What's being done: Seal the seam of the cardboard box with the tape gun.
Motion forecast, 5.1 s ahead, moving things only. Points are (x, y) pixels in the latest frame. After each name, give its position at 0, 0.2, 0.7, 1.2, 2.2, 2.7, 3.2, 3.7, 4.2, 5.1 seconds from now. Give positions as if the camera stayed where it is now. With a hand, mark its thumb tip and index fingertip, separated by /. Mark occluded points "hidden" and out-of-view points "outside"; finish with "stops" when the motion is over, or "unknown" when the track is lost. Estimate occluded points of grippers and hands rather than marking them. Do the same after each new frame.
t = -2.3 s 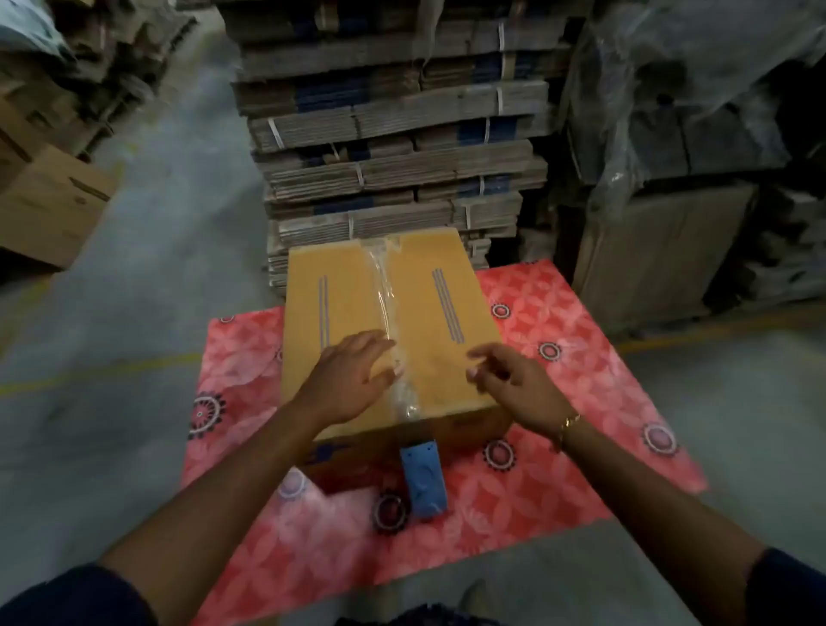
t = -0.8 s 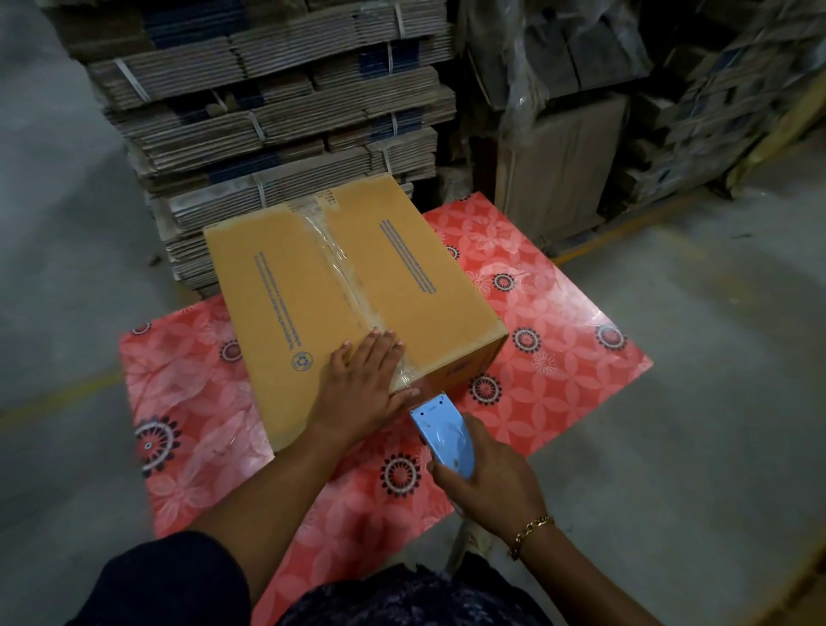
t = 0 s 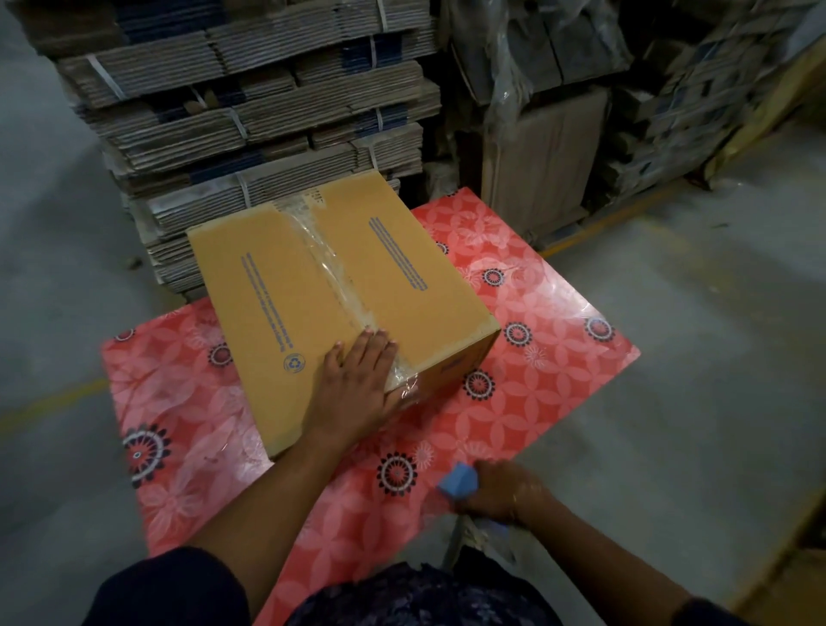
blue tape gun with tape roll: (465, 487) (448, 478) (425, 449) (432, 447) stops
left hand: (407, 384)/(387, 344) (411, 386)/(386, 343) (405, 385)/(387, 343) (402, 387)/(389, 342) (385, 403)/(399, 385) (406, 385)/(382, 356) (406, 387)/(379, 350) (388, 387)/(370, 348) (392, 392)/(367, 352) (393, 398)/(382, 364)
right hand: (448, 510)/(470, 493) (457, 505)/(449, 444) (439, 451)/(435, 434) (422, 388)/(421, 397) (418, 386)/(418, 391) (419, 387)/(417, 391) (444, 368)/(449, 346) (401, 379)/(385, 343) (406, 380)/(385, 343) (413, 375)/(391, 349)

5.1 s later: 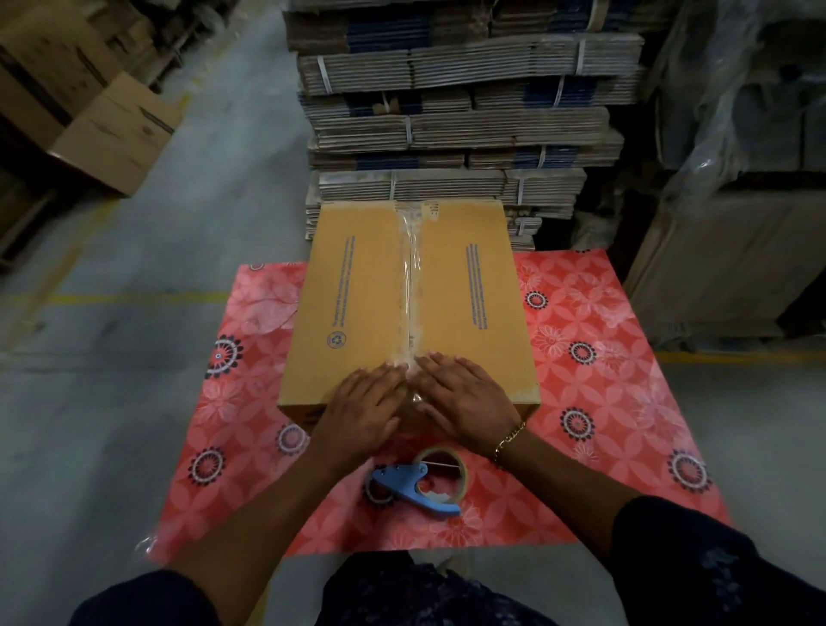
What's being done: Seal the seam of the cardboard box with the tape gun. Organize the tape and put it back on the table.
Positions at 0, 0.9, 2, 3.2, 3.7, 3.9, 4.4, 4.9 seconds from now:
taped cardboard box: (409, 307) (409, 307) (409, 307) (398, 308) (328, 308) (328, 308) (323, 313) (323, 313)
blue tape gun with tape roll: (422, 481) (422, 481) (422, 481) (422, 481) (422, 481) (422, 481) (422, 481) (420, 435)
left hand: (396, 414)/(404, 378) (396, 412)/(406, 382) (395, 413)/(399, 362) (298, 359)/(289, 353) (226, 364)/(215, 354) (232, 369)/(213, 358) (361, 446)/(368, 444) (333, 388)/(346, 404)
right hand: (423, 402)/(416, 369) (427, 412)/(420, 378) (431, 405)/(415, 357) (476, 359)/(497, 349) (399, 351)/(444, 337) (407, 353)/(432, 343) (444, 487)/(469, 508) (447, 414)/(453, 402)

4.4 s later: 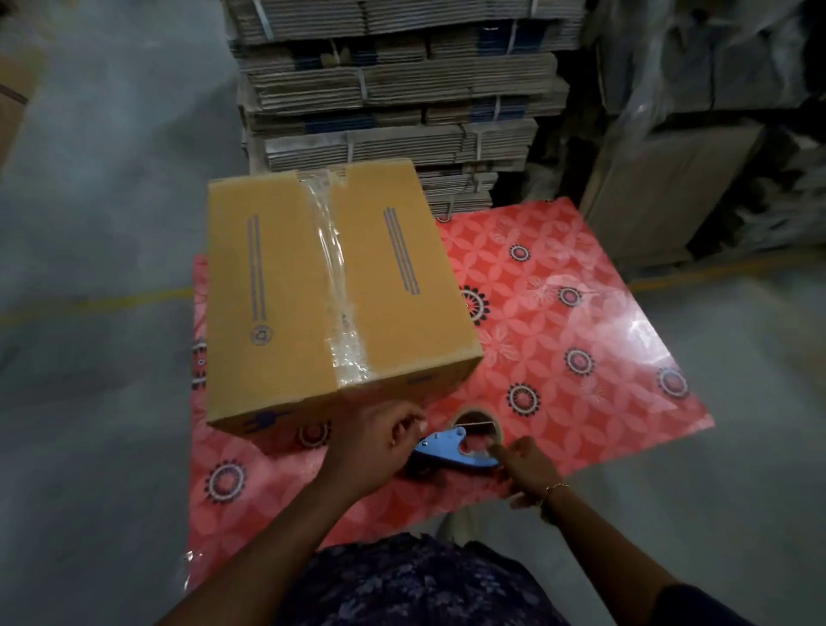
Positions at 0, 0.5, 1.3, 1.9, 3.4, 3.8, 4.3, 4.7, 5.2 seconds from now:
blue tape gun with tape roll: (462, 443) (477, 398) (496, 228) (470, 218) (448, 304) stops
left hand: (422, 422)/(425, 419) (381, 370)/(396, 384) (474, 227)/(512, 220) (463, 212)/(485, 211) (431, 341)/(424, 328) (464, 386)/(472, 372) (469, 383)/(473, 382) (468, 385)/(473, 371) (488, 377)/(485, 378)
right hand: (486, 443)/(508, 456) (501, 374)/(497, 361) (571, 319)/(540, 330) (535, 283)/(538, 306) (485, 389)/(479, 409) (486, 386)/(481, 410) (513, 390)/(515, 365) (497, 378)/(498, 379) (500, 373)/(499, 370)

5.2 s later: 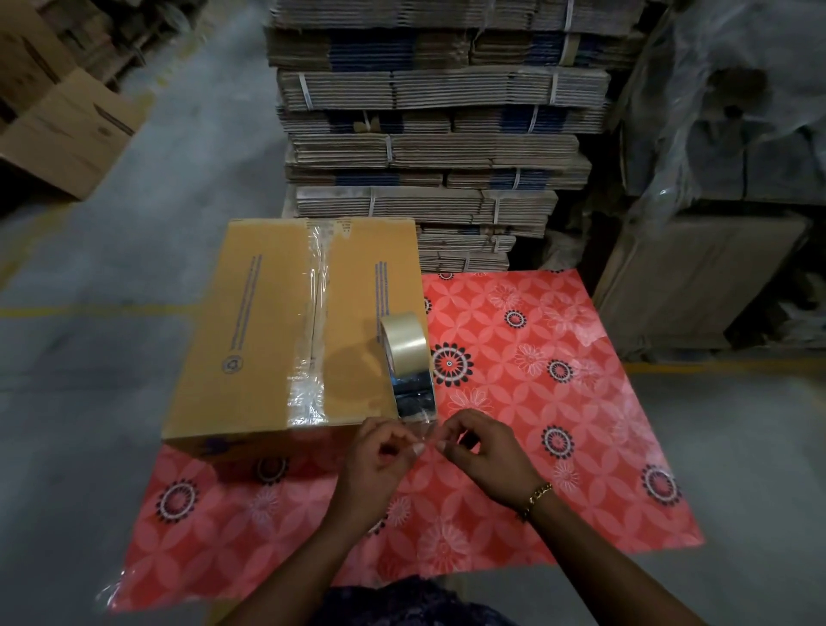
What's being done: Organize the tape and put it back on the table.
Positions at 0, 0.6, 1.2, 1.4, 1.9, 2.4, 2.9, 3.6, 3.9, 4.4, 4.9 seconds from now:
left hand: (424, 443)/(420, 445) (420, 436)/(415, 445) (404, 422)/(395, 438) (423, 415)/(432, 431) (427, 434)/(425, 444) (420, 423)/(434, 448) (424, 428)/(436, 446) (419, 437)/(415, 456) (418, 433)/(414, 436) stops
right hand: (440, 442)/(440, 439) (439, 433)/(447, 440) (449, 429)/(450, 437) (446, 429)/(450, 438) (437, 422)/(434, 439) (420, 421)/(426, 450) (427, 427)/(423, 446) (441, 434)/(438, 441) (440, 429)/(434, 430) stops

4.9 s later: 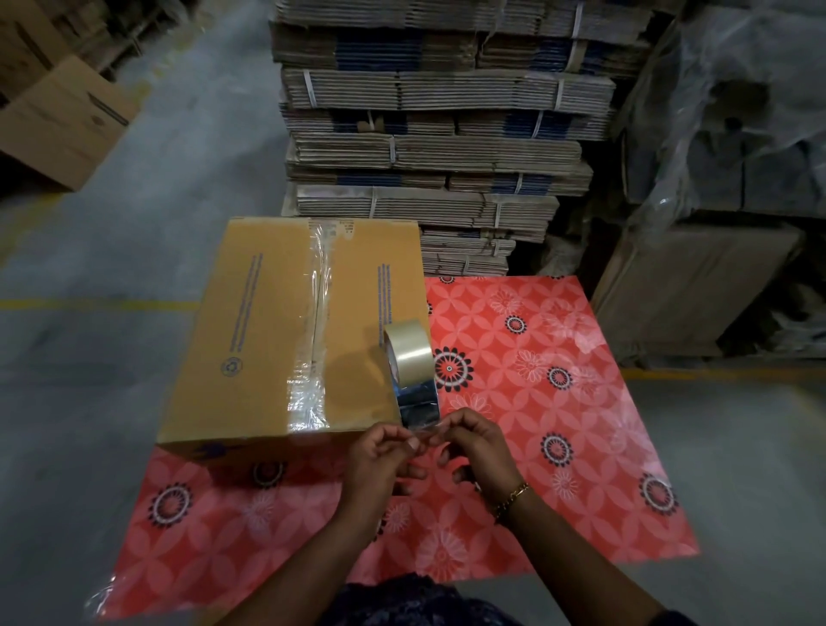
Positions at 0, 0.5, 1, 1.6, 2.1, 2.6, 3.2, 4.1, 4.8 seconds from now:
blue tape gun with tape roll: (412, 370) (412, 370) (412, 370) (412, 370) (412, 370) (410, 367) (493, 366) (555, 380) (563, 378)
left hand: (415, 443)/(411, 440) (417, 438)/(416, 441) (413, 433)/(411, 434) (406, 434)/(403, 439) (406, 430)/(394, 426) (393, 447)/(392, 429) (442, 387)/(431, 372) (437, 389)/(426, 358) (441, 391)/(428, 360)
right hand: (444, 435)/(439, 433) (445, 427)/(443, 425) (442, 425)/(443, 423) (443, 430)/(443, 431) (448, 425)/(449, 410) (389, 379)/(426, 347) (496, 366)/(501, 364) (563, 374)/(561, 379) (580, 383)/(593, 379)

